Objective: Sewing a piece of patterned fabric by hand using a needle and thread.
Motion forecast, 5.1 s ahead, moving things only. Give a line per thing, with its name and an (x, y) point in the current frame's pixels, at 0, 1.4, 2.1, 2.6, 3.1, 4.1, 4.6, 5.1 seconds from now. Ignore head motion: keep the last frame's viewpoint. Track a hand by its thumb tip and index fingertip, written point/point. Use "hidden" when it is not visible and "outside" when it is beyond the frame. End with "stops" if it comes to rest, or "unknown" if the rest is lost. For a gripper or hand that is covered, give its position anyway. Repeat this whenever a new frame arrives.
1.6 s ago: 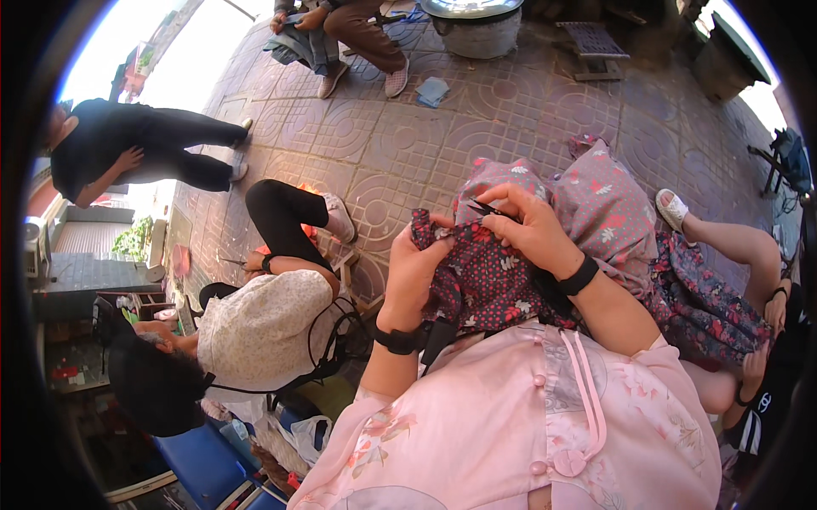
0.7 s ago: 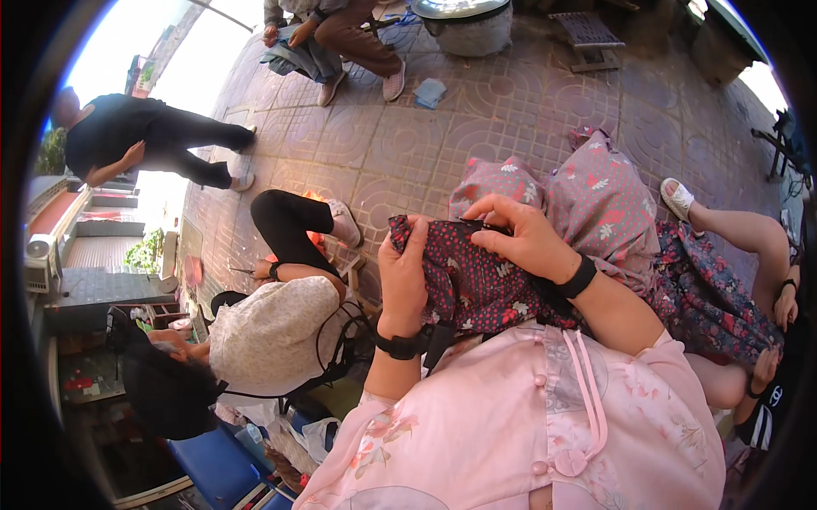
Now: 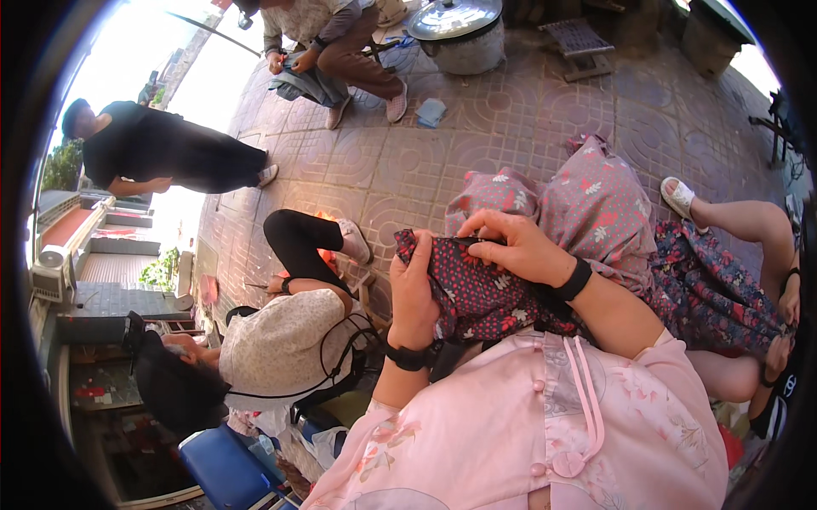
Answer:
left hand: (422, 236)/(431, 235) (446, 246)/(443, 237) (449, 248)/(457, 239) (441, 252)/(450, 256) (426, 245)/(437, 255) (450, 258)/(451, 253) stops
right hand: (471, 253)/(464, 238) (484, 247)/(478, 235) (482, 249)/(474, 236) (485, 260)/(478, 246) (482, 257)/(475, 239) (481, 268)/(473, 250) (482, 264)/(475, 252) (485, 259)/(476, 250)

